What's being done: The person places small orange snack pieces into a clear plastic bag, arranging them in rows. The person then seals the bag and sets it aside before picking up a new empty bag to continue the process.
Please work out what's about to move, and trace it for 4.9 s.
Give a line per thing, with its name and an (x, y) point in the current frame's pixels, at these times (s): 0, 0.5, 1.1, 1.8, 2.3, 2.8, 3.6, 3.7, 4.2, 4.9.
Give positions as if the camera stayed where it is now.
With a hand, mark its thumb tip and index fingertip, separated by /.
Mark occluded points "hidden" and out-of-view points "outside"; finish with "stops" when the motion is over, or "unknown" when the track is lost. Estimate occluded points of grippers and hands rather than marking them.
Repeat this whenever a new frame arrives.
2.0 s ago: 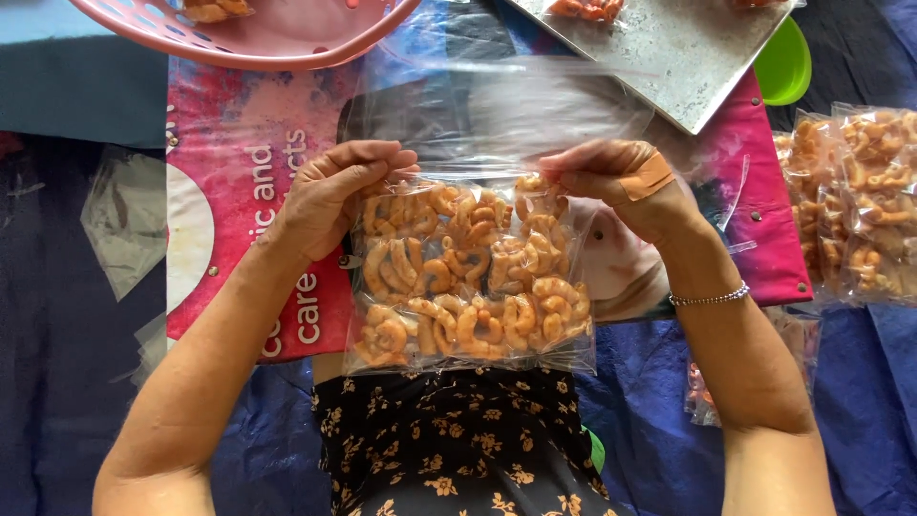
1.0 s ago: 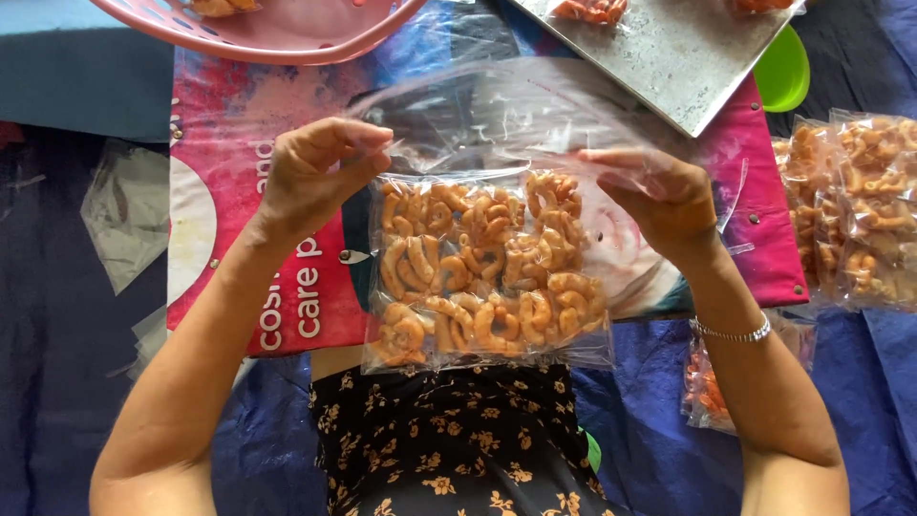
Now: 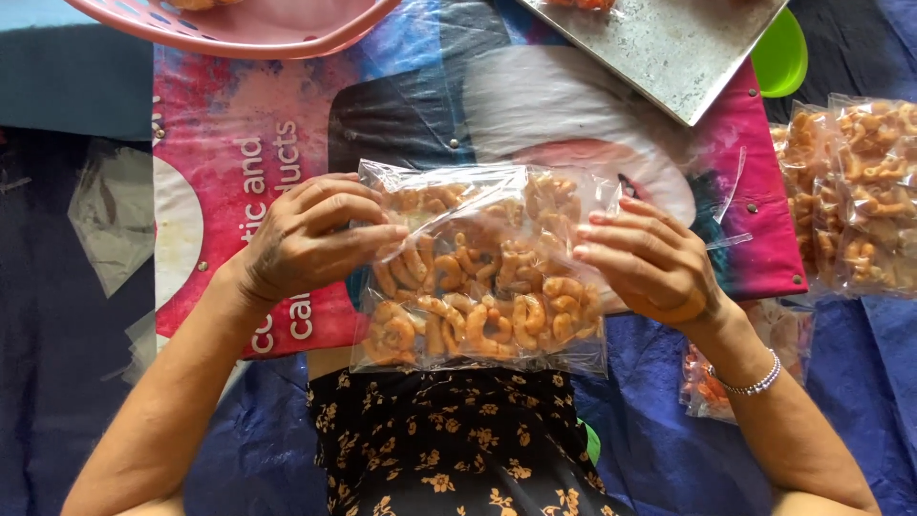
clear bag of orange snacks: (480, 268) (483, 271) (486, 264) (492, 267) (483, 264) (475, 265) outside outside outside outside
left hand: (384, 226)/(398, 232) (379, 239)/(395, 249) (403, 342)/(419, 236) (413, 368)/(440, 254) (414, 355)/(447, 253) (414, 333)/(443, 257) (392, 257)/(418, 199) (396, 255)/(421, 203) (389, 253)/(412, 206) (390, 262)/(415, 210)
right hand: (600, 253)/(577, 247) (623, 272)/(592, 274) (582, 339)/(575, 260) (590, 305)/(569, 266) (586, 302)/(549, 262) (541, 306)/(521, 279) outside/(916, 260) outside outside outside

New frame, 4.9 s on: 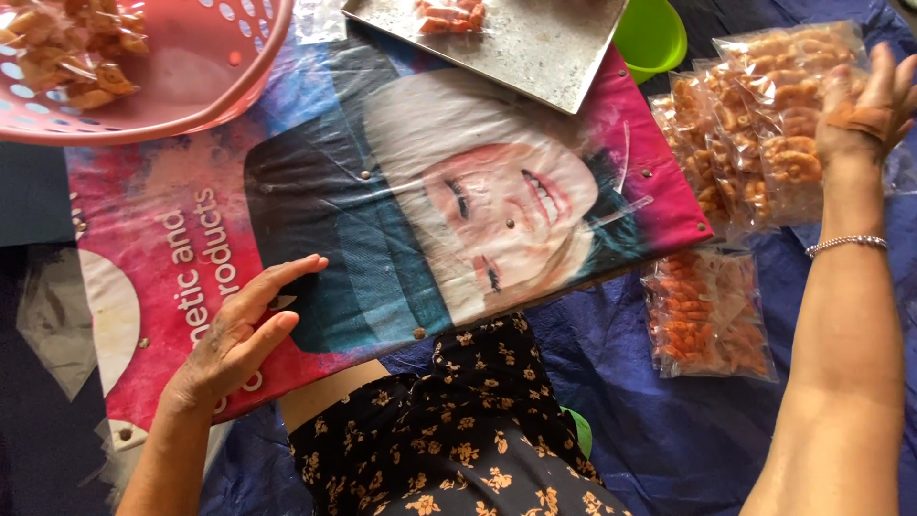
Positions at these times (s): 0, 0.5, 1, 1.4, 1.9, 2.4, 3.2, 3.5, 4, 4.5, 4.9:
clear bag of orange snacks: (795, 118) (759, 142) stops
empty clear plastic bag: hidden hidden hidden hidden hidden hidden (93, 466) outside (35, 406) (306, 264) (352, 227)
left hand: (298, 320)/(316, 264) (287, 339)/(301, 285) outside (210, 383)/(172, 370) (205, 393)/(185, 389) (185, 401)/(170, 394) (57, 456)/(9, 440) outside (38, 435)/(32, 412) (284, 209)/(299, 193) (299, 259)/(310, 234)
right hand: (835, 72)/(871, 50) (834, 46)/(812, 37) (573, 133)/(597, 88) (572, 134)/(591, 97) (571, 134)/(589, 100) (577, 140)/(590, 108) (577, 144)/(592, 114) (579, 144)/(593, 113) (536, 154)/(541, 117) (395, 147)/(361, 136) (440, 106)/(442, 105)

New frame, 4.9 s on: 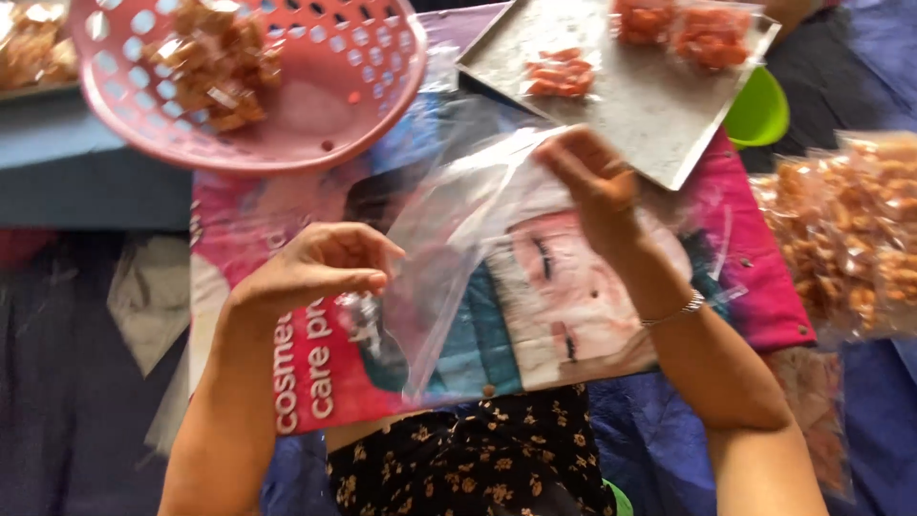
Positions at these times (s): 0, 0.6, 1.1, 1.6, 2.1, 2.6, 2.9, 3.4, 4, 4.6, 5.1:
empty clear plastic bag: (437, 258) (465, 193) (465, 187) (461, 188) (457, 186) (449, 187) (444, 225) (413, 224) (431, 272) (451, 272) (439, 290)
left hand: (383, 282)/(395, 258) (267, 257)/(350, 181) (330, 230)/(327, 158) (331, 222)/(332, 165) (342, 226)/(338, 165) (324, 209)/(329, 172) (296, 196)/(302, 183) (311, 199)/(322, 167) (459, 392)/(432, 314) (512, 395)/(500, 315) (222, 295)/(301, 239)
right hand: (542, 154)/(543, 153) (590, 124)/(597, 74) (572, 137)/(593, 68) (568, 139)/(598, 67) (569, 129)/(600, 67) (580, 126)/(594, 83) (576, 130)/(604, 83) (427, 280)/(417, 253) (504, 248)/(542, 209) (530, 273)/(502, 232) (560, 278)/(535, 213)

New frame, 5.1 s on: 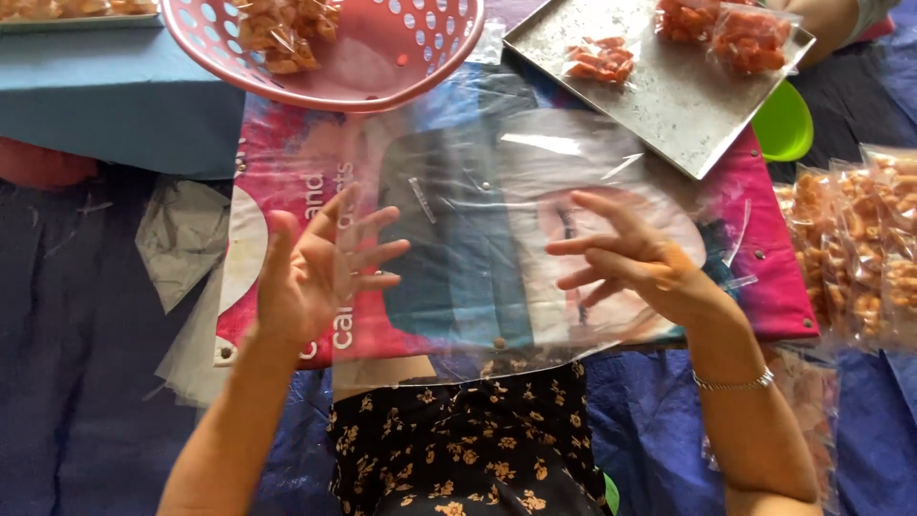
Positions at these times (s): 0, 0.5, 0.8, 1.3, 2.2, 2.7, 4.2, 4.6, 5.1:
empty clear plastic bag: (480, 251) (465, 227) (449, 227) (441, 242) (408, 239) (398, 227) (397, 232) (404, 233) (407, 232)
left hand: (284, 223)/(356, 187) (347, 243)/(326, 176) (350, 239)/(342, 179) (453, 286)/(448, 215) (495, 245)/(509, 224) (478, 230)/(492, 219) (445, 192)/(455, 167) (475, 143)/(483, 128) (462, 143)/(471, 136)
right hand: (596, 255)/(578, 191) (612, 202)/(551, 181) (626, 156)/(535, 169) (458, 252)/(449, 220) (429, 231)/(407, 210) (415, 210)/(390, 182) (519, 147)/(523, 122) (513, 158)/(519, 138) (500, 180)/(503, 186)

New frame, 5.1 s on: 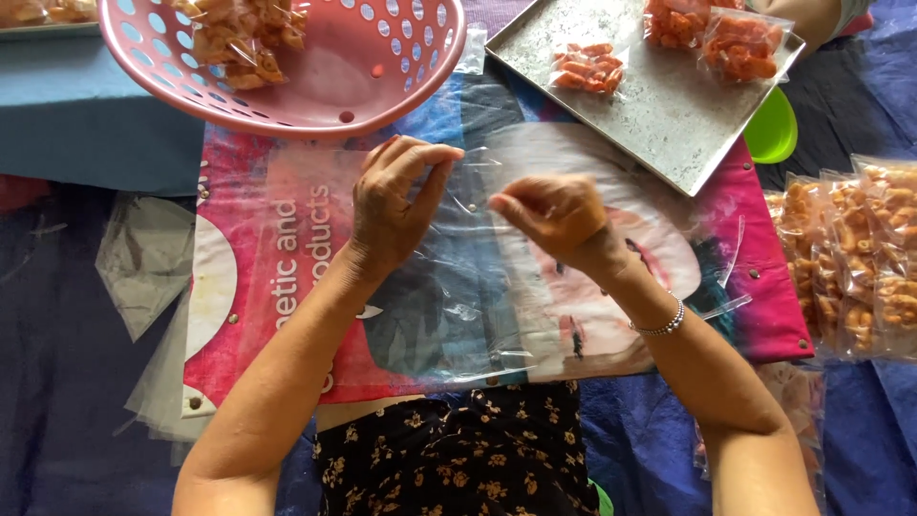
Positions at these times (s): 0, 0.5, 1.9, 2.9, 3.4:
left hand: (450, 163)/(460, 155) (458, 170)/(467, 158) (447, 163)/(455, 158) (431, 147)/(442, 141) (429, 146)/(439, 140)
right hand: (494, 200)/(496, 204) (502, 182)/(467, 168) (493, 193)/(481, 190) (523, 148)/(527, 135) (523, 174)/(514, 136)

